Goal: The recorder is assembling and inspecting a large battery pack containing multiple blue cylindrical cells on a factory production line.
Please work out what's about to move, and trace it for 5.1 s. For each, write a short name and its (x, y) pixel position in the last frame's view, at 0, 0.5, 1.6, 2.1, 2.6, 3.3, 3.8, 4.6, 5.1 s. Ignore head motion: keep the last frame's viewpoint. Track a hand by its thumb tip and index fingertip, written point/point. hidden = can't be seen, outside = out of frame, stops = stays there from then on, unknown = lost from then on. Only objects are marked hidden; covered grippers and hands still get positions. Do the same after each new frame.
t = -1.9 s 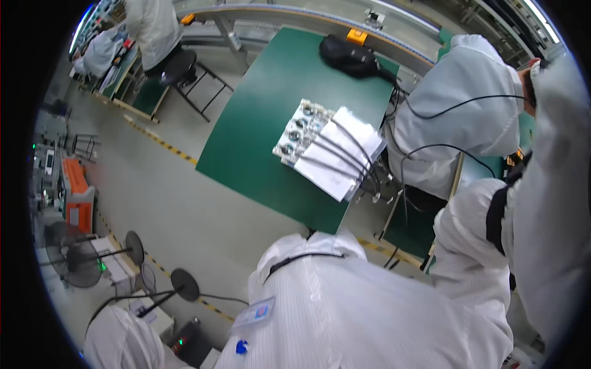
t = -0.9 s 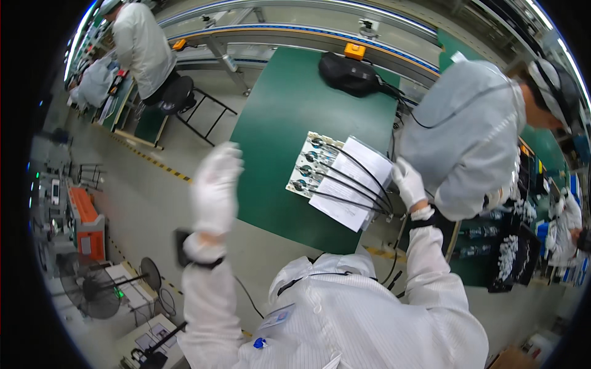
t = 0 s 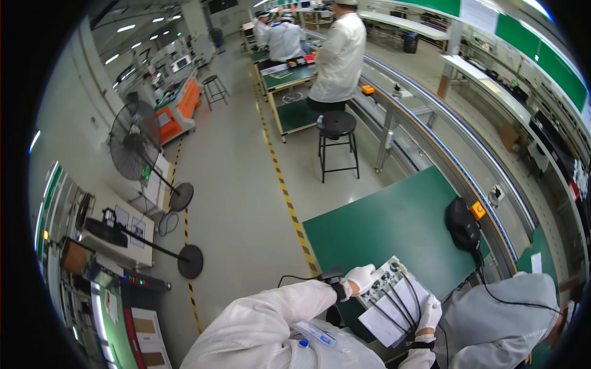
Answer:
battery pack with blue cells and black cables: (394, 299) (274, 315) (115, 333) (115, 341) (109, 343) stops
white paper sheet in clear sleeve: (397, 311) (286, 319) (113, 330) (113, 339) (107, 344) stops
thin-framed eyeglasses: hidden hidden outside outside outside outside (89, 339) hidden hidden
left hand: (381, 271)/(370, 276) (250, 300)/(255, 311) (123, 347)/(132, 352) (120, 346)/(129, 352) (118, 350)/(123, 353) outside (104, 346)/(102, 347) unknown
right hand: (429, 295)/(427, 297) (311, 283)/(319, 279) (118, 314)/(123, 311) (121, 322)/(126, 321) (118, 325)/(122, 324) (107, 316)/(110, 314) (98, 336)/(103, 338) (76, 323)/(77, 323) unknown

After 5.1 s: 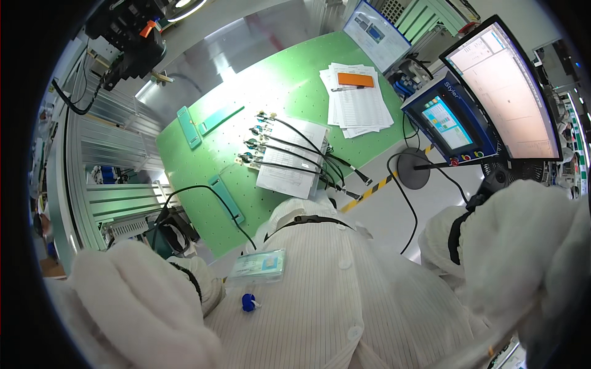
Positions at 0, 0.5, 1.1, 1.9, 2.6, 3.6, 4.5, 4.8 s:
battery pack with blue cells and black cables: (286, 154) (286, 154) (281, 148) (278, 136) (285, 135) stops
white paper sheet in clear sleeve: (293, 159) (293, 159) (293, 154) (271, 141) (313, 159) (353, 136) (340, 140) (340, 140)

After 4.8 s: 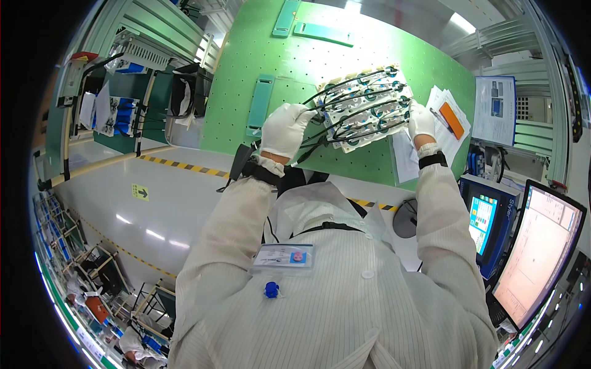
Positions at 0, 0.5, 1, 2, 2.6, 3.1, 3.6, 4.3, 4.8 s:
battery pack with blue cells and black cables: (364, 108) (364, 108) (365, 108) (367, 119) (373, 127) (367, 132) (373, 141) (339, 120) (348, 113)
left hand: (312, 113)/(305, 114) (315, 117)/(307, 114) (330, 153)/(319, 150) (344, 126)/(315, 99) (343, 134)/(321, 103) (346, 126)/(304, 130) (350, 136)/(333, 145) (308, 124)/(337, 118) (320, 120)/(347, 114)
right hand: (410, 101)/(409, 105) (412, 102)/(409, 107) (413, 102)/(409, 107) (410, 106)/(408, 104) (401, 95)/(411, 110) (375, 80)/(392, 95) (421, 117)/(400, 118) (329, 64)/(343, 68) (395, 69)/(397, 61)

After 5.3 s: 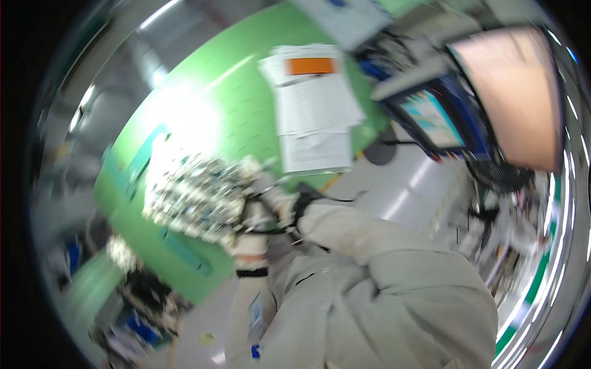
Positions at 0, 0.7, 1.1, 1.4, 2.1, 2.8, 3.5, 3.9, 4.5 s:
battery pack with blue cells and black cables: (197, 192) (199, 191) (228, 185) (209, 170) (177, 181) (166, 184) (170, 189) (154, 189) (154, 189)
left hand: (240, 218)/(233, 204) (210, 237)/(218, 241) (161, 199)/(157, 187) (148, 204)/(158, 206) (128, 224)/(141, 219) (175, 222)/(162, 231) (179, 233)/(174, 239) (175, 226)/(169, 230) (187, 224)/(175, 227)
right hand: (255, 208)/(245, 193) (261, 237)/(274, 241) (251, 211)/(253, 203) (241, 161)/(240, 153) (210, 128)/(202, 120) (230, 181)/(235, 170) (222, 184)/(225, 180) (176, 124)/(175, 121) (148, 160)/(145, 157)

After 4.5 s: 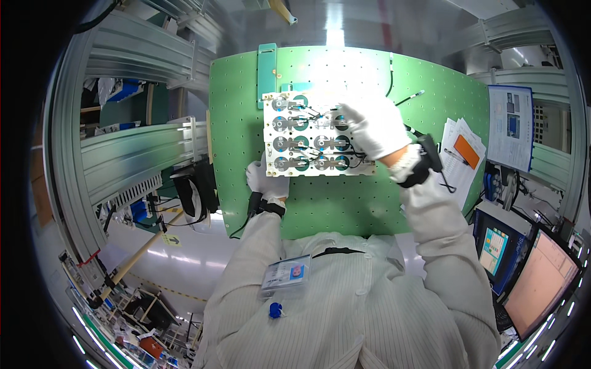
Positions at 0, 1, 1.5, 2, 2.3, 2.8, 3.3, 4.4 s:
right hand: (348, 112)/(345, 105) (344, 111)/(344, 108) (391, 114)/(390, 107) (390, 118)/(384, 114) (390, 122)/(380, 114) (388, 121)/(380, 113) (375, 108)/(377, 102) (321, 97)/(322, 91)

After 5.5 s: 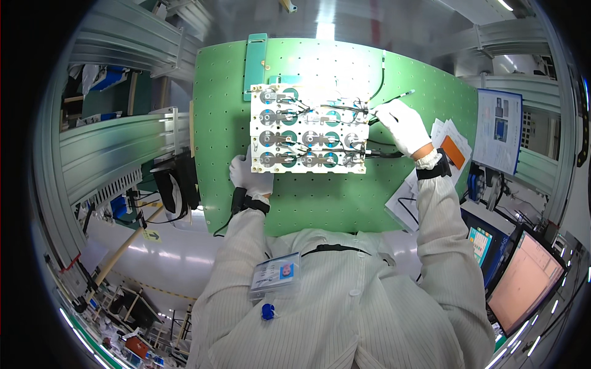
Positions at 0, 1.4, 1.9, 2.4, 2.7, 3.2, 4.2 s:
right hand: (384, 120)/(377, 113) (375, 116)/(370, 110) (320, 115)/(322, 111) (293, 110)/(291, 106) (296, 113)/(295, 111) (335, 143)/(339, 137) (372, 151)/(371, 149)

